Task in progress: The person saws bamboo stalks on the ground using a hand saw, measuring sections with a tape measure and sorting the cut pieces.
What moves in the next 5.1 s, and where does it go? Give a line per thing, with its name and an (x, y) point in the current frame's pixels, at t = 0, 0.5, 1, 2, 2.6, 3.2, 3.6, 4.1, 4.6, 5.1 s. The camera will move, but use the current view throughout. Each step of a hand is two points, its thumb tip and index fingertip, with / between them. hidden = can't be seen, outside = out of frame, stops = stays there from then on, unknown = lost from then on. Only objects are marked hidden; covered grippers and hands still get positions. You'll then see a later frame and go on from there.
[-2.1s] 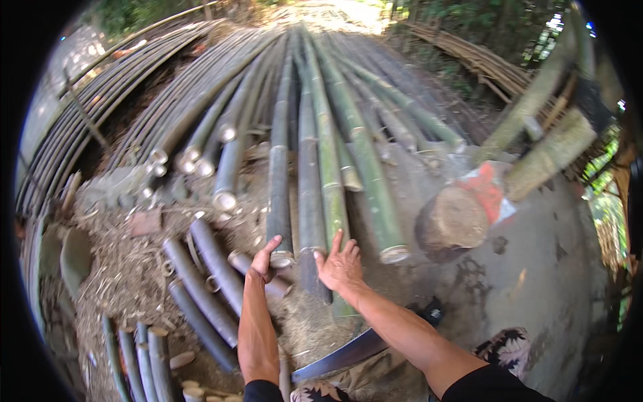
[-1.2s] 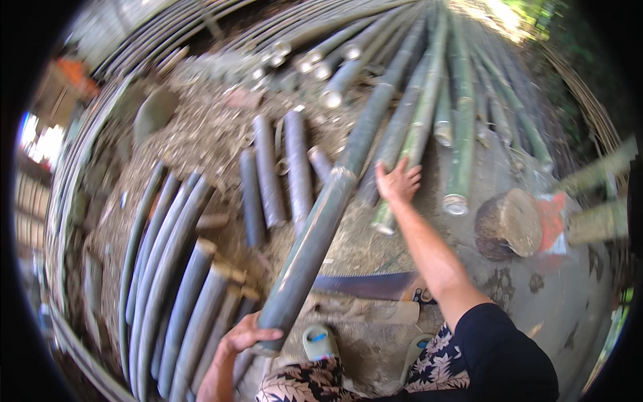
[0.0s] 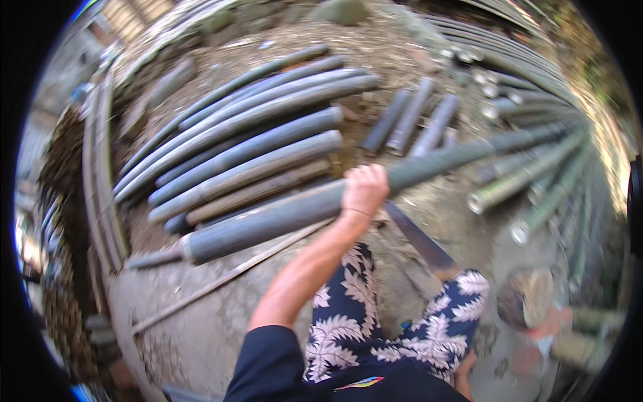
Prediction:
long dark green bamboo pole: (402, 176) (444, 158) (464, 145) (399, 178) (353, 213) (370, 208) (394, 193) (279, 259) stops
black tape measure: hidden hidden hidden hidden hidden hidden (514, 294) (305, 343) (333, 277) (401, 198)
left hand: (370, 180)/(368, 172) (418, 184)/(411, 154) (444, 160)/(442, 142) (286, 236)/(284, 208) (289, 258)/(283, 234) (340, 240)/(338, 221) (380, 205)/(378, 187) (333, 311)/(332, 301) (153, 289)/(157, 291) (200, 237)/(188, 230)
right hand: (467, 349)/(470, 343) (416, 392)/(422, 391) (405, 395)/(408, 393) (431, 360)/(429, 357) (449, 306)/(456, 301) (475, 309)/(475, 307) (530, 286)/(516, 267) (335, 328)/(329, 297) (380, 241)/(379, 216) (398, 205)/(395, 186)

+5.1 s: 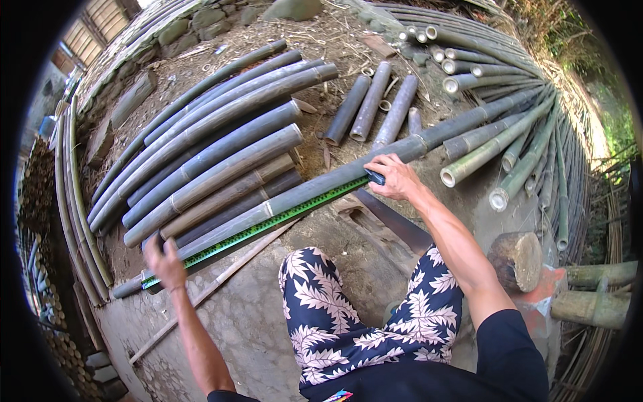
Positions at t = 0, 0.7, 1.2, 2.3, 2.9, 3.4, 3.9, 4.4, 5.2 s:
long dark green bamboo pole: (352, 175) (360, 164) (371, 165) (395, 149) (372, 173) (367, 170) (395, 154) (387, 157) (392, 159)
hand saw: (402, 227) (402, 227) (402, 227) (411, 233) (416, 248) (348, 194) (429, 205) (374, 207) (381, 222)
black tape measure: (375, 176) (369, 172) (350, 219) (462, 240) stops
left hand: (171, 242)/(159, 237) (333, 179)/(311, 177) (330, 180)/(310, 178) (321, 177)/(302, 173) (333, 189)/(314, 185) (337, 190)/(320, 178) (345, 194)/(337, 168) (358, 166)/(331, 171) (361, 185)/(346, 167)
right hand: (373, 185)/(368, 166) (377, 178)/(374, 160) (356, 225)/(354, 208) (442, 273)/(437, 248) (455, 315)/(463, 286) (399, 247)/(402, 221) (467, 269)/(476, 236) (424, 254)/(426, 227) (423, 256)/(426, 235)

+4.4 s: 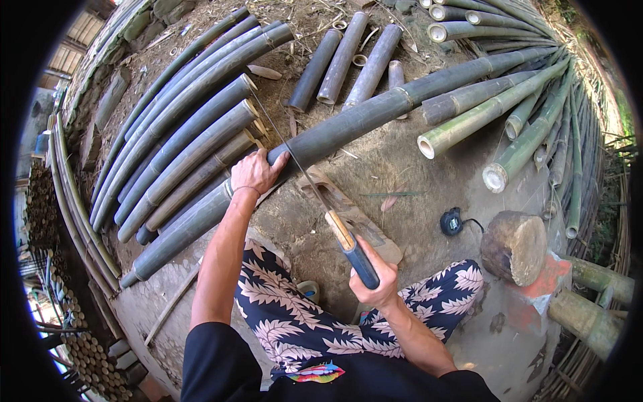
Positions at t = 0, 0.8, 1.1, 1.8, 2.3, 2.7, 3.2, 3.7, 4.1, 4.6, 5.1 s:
long dark green bamboo pole: (321, 139) (336, 137) (328, 138) (338, 135) (329, 137) (331, 135) (324, 136) (332, 133) (333, 134) (326, 136) (328, 137)
hand saw: (320, 196) (339, 193) (350, 239) (314, 159) (331, 214) (331, 210) (326, 216) (304, 156) (298, 151) (323, 205) (309, 173)
left hand: (286, 154)/(262, 161) (300, 172)/(282, 153) (287, 179)/(272, 159) (292, 179)/(278, 158) (287, 180)/(272, 160) (287, 179)/(273, 159) (284, 180)/(269, 160) (289, 178)/(275, 155) stops
right hand: (356, 272)/(360, 238) (366, 266)/(371, 239) (384, 318)/(387, 293) (339, 233)/(346, 198) (369, 288)/(371, 264) (368, 294)/(372, 264) (361, 279)/(364, 254) (338, 239)/(346, 206) (334, 225)/(340, 191) (353, 264)/(360, 236) (338, 239)/(343, 211)

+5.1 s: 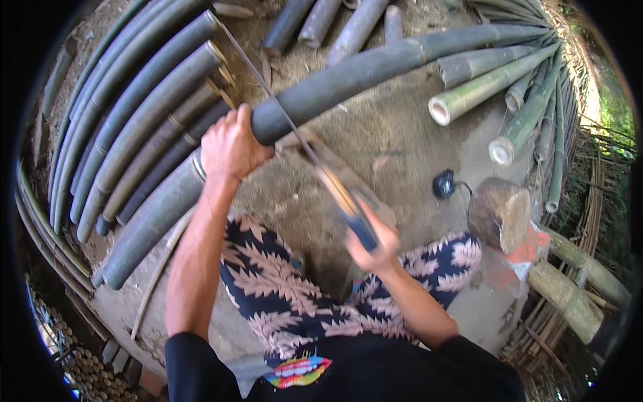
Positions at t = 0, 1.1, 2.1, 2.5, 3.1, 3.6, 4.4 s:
long dark green bamboo pole: (321, 88) (310, 81) (295, 91) (289, 89) (304, 85) (383, 53) (383, 53)
short dark green bamboo section: hidden hidden hidden hidden hidden (119, 156) (116, 86)
hand saw: (306, 149) (313, 185) (330, 221) (325, 206) (292, 135) (343, 196) (567, 247)
left hand: (263, 152)/(245, 115) (252, 143)/(236, 112) (196, 189)/(182, 147) (199, 180)/(188, 139) (207, 187)/(195, 145) (132, 157)/(117, 126) (267, 42)/(243, 24)
right hand: (341, 231)/(346, 193) (345, 245)/(353, 212) (363, 279)/(372, 248) (357, 267)/(365, 235) (325, 207)/(333, 171) (384, 314)/(400, 284) (515, 358)/(512, 349)

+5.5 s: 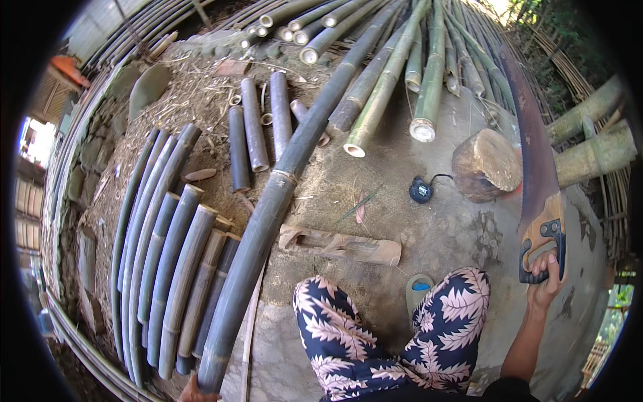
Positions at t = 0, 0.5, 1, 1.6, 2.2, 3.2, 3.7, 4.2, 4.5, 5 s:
long dark green bamboo pole: (286, 173) (285, 172) (298, 166) (297, 173) (305, 168) (302, 169) (299, 174) (308, 166) (298, 171) (310, 166)
hand saw: (540, 181) (445, 99) (352, 163) (359, 180) (304, 160) (354, 190) (376, 203) (326, 171) (368, 195) (315, 169)
left hand: (219, 393)/(198, 370) (295, 205)/(261, 199) (298, 172)/(276, 195) (290, 172)/(271, 192) (296, 172)/(278, 196) (294, 199)/(274, 191) (293, 201)/(273, 193) (296, 194)/(277, 185) (292, 201)/(273, 191) (296, 193)/(277, 184)
right hand: (553, 256)/(549, 254) (501, 177)/(492, 137) (412, 193)/(397, 168) (412, 202)/(397, 178) (362, 191)/(349, 169) (418, 212)/(407, 194) (425, 216)/(413, 197) (372, 193)/(360, 169) (408, 208)/(397, 190) (370, 194)/(360, 172)

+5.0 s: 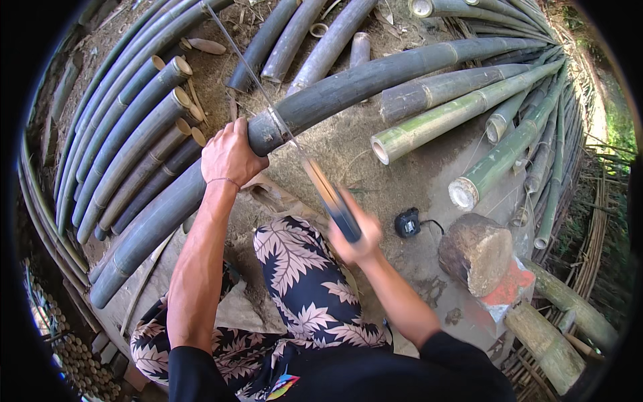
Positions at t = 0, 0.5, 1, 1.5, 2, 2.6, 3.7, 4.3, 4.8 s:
long dark green bamboo pole: (311, 105) (305, 103) (296, 100) (285, 96) (308, 111) (289, 107) (290, 116) (308, 97) (296, 97)
hand saw: (295, 145) (285, 131) (324, 206) (317, 195) (289, 136) (321, 204) (326, 224) (278, 115) (278, 123)
left hand: (258, 152)/(242, 125) (253, 155)/(237, 130) (245, 154)/(230, 128) (247, 160)/(233, 132) (252, 154)/(238, 126) (239, 159)/(226, 133) (239, 165)/(227, 137) (252, 144)/(240, 109) (249, 150)/(237, 118)
right hand: (340, 227)/(348, 192) (333, 222)/(338, 188) (363, 271)/(367, 243) (352, 246)/(358, 211) (328, 210)/(333, 169) (339, 215)/(342, 178) (368, 275)/(375, 248) (310, 189)/(318, 153) (310, 195)/(315, 164)

